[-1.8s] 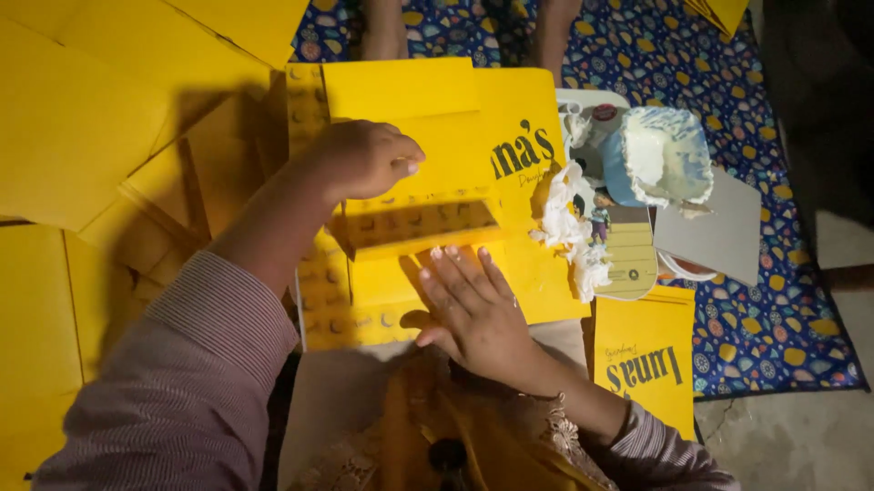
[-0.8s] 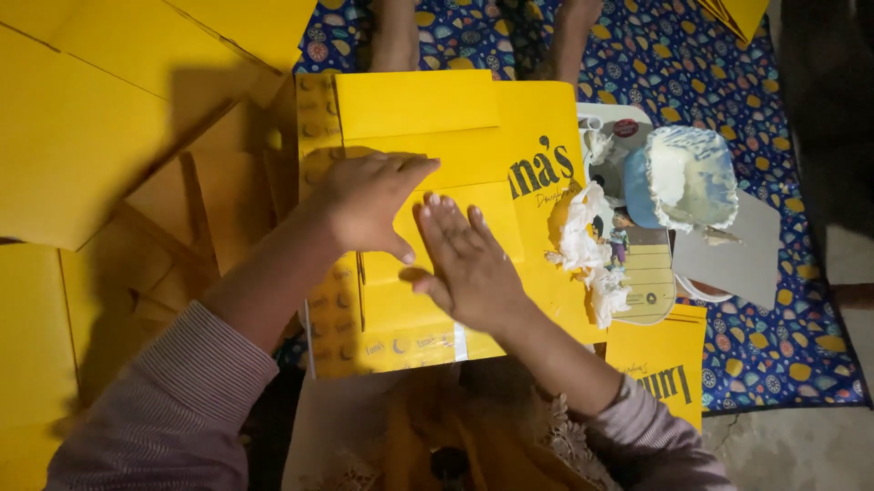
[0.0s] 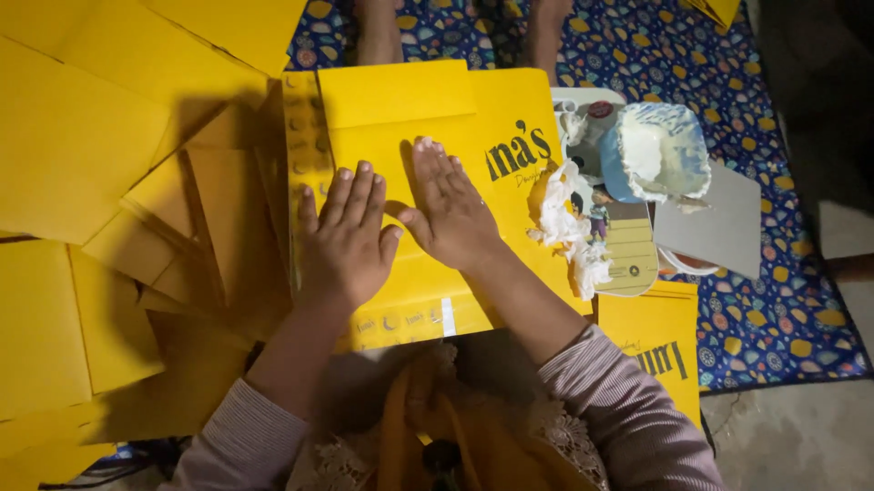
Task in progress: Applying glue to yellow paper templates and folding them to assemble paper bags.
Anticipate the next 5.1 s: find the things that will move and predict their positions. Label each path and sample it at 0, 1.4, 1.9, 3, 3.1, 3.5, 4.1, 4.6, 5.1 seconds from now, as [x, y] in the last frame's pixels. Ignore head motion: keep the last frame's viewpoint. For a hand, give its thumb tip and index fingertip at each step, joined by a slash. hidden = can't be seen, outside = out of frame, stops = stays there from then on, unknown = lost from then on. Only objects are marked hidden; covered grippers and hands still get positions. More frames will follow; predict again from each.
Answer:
large crumpled white wad: [563, 207] [568, 213] [439, 206] [468, 167] [478, 167] [373, 180] [553, 194] [549, 215] [545, 223]
small crumpled white wad: [590, 267] hidden [445, 323] hidden hidden hidden [543, 245] [552, 253] [555, 252]
left hand: [397, 228]/[377, 178] [385, 267]/[361, 182] [391, 272]/[360, 184] [395, 262]/[362, 183] [395, 263]/[361, 182] [390, 259]/[342, 170] [394, 263]/[345, 171] stops
right hand: [400, 215]/[417, 145] [555, 264]/[576, 253] [437, 227]/[433, 213] [442, 218]/[448, 167] [454, 218]/[462, 165] [363, 248]/[366, 184] [562, 220]/[556, 182] [578, 220]/[574, 191] [577, 215]/[596, 207]

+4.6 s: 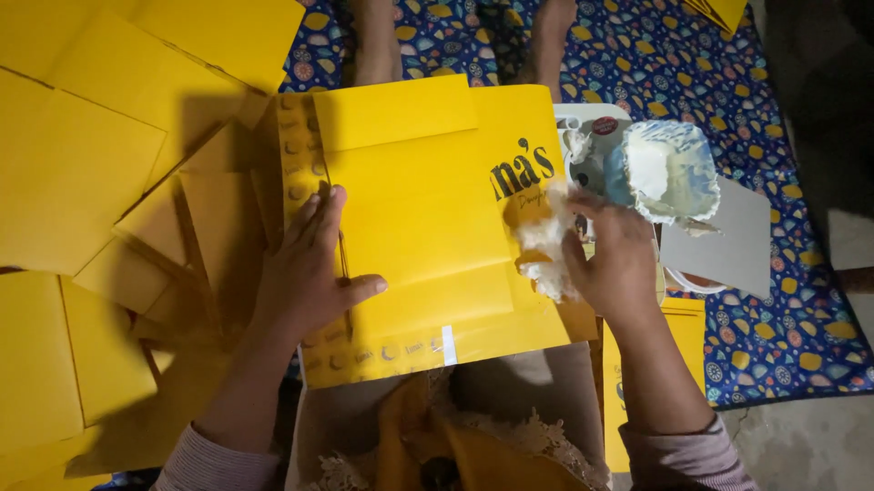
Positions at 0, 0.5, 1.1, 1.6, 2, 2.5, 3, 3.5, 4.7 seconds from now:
large crumpled white wad: [546, 229] [543, 237] [566, 231] [572, 237] [575, 200] [562, 195] stops
small crumpled white wad: [549, 277] [550, 276] [562, 315] [573, 313] stops
left hand: [382, 284]/[335, 195] [382, 283]/[336, 196] [373, 288]/[333, 196] [382, 285]/[336, 198] [383, 286]/[336, 198] [365, 279]/[339, 206] [381, 276]/[338, 192] [410, 241]/[401, 194] [391, 255]/[363, 195]
right hand: [577, 237]/[571, 208] [575, 233]/[594, 225] [634, 214]/[649, 196] [612, 208]/[636, 185] [646, 204]/[669, 180] [325, 293]/[336, 204] [429, 235]/[443, 161] [421, 224]/[439, 166] [429, 220]/[455, 171]

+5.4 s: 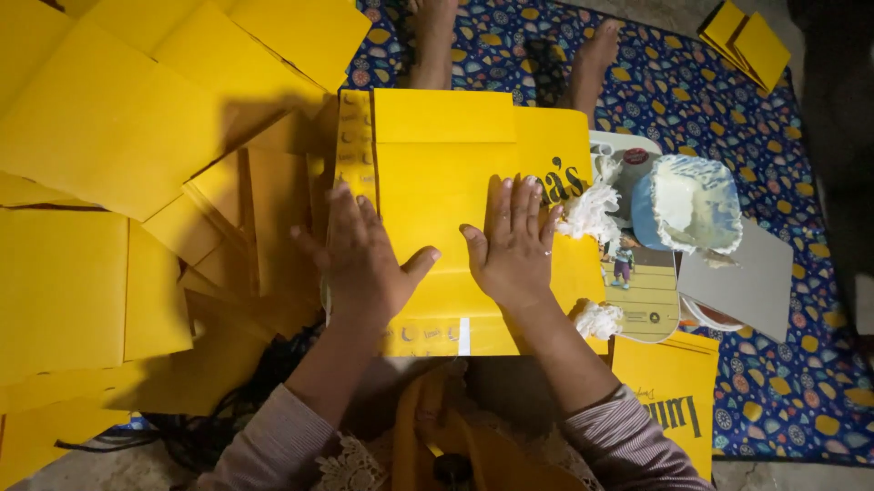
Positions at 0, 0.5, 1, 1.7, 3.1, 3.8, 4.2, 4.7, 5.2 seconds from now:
yellow paper bag: [448, 211] [452, 213] [449, 213] [362, 181] hidden hidden hidden hidden hidden
yellow paper bag: hidden hidden hidden [394, 324] [441, 235] [454, 276] [453, 272] [451, 270] [462, 281]
left hand: [429, 249]/[377, 198] [409, 242]/[375, 201] [412, 240]/[394, 197] [290, 245]/[266, 203] [421, 302]/[380, 235] [403, 333]/[408, 318] [406, 332]/[400, 289] [411, 337]/[356, 270] [422, 388]/[405, 350]
right hand: [465, 225]/[502, 181] [483, 227]/[526, 183] [486, 224]/[516, 183] [451, 254]/[465, 184] [503, 291]/[527, 240] [485, 358]/[487, 330] [472, 349]/[491, 301] [470, 350]/[495, 301] [518, 340]/[557, 294]

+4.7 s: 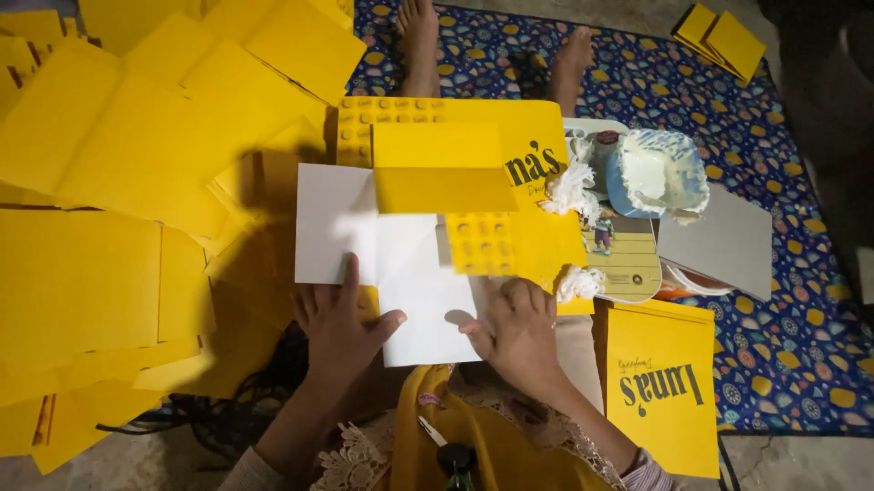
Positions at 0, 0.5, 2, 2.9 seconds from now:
yellow paper bag: [434, 248] [440, 253] [425, 230] [432, 238]
grey cardboard sheet: [718, 244] [718, 244] [718, 244] [421, 232]
left hand: [405, 318]/[351, 259] [409, 351]/[392, 317] [402, 217]/[382, 174] [275, 192]/[328, 152]
right hand: [458, 323]/[480, 278] [502, 312]/[537, 267] [700, 278]/[724, 237] [426, 283]/[426, 275]

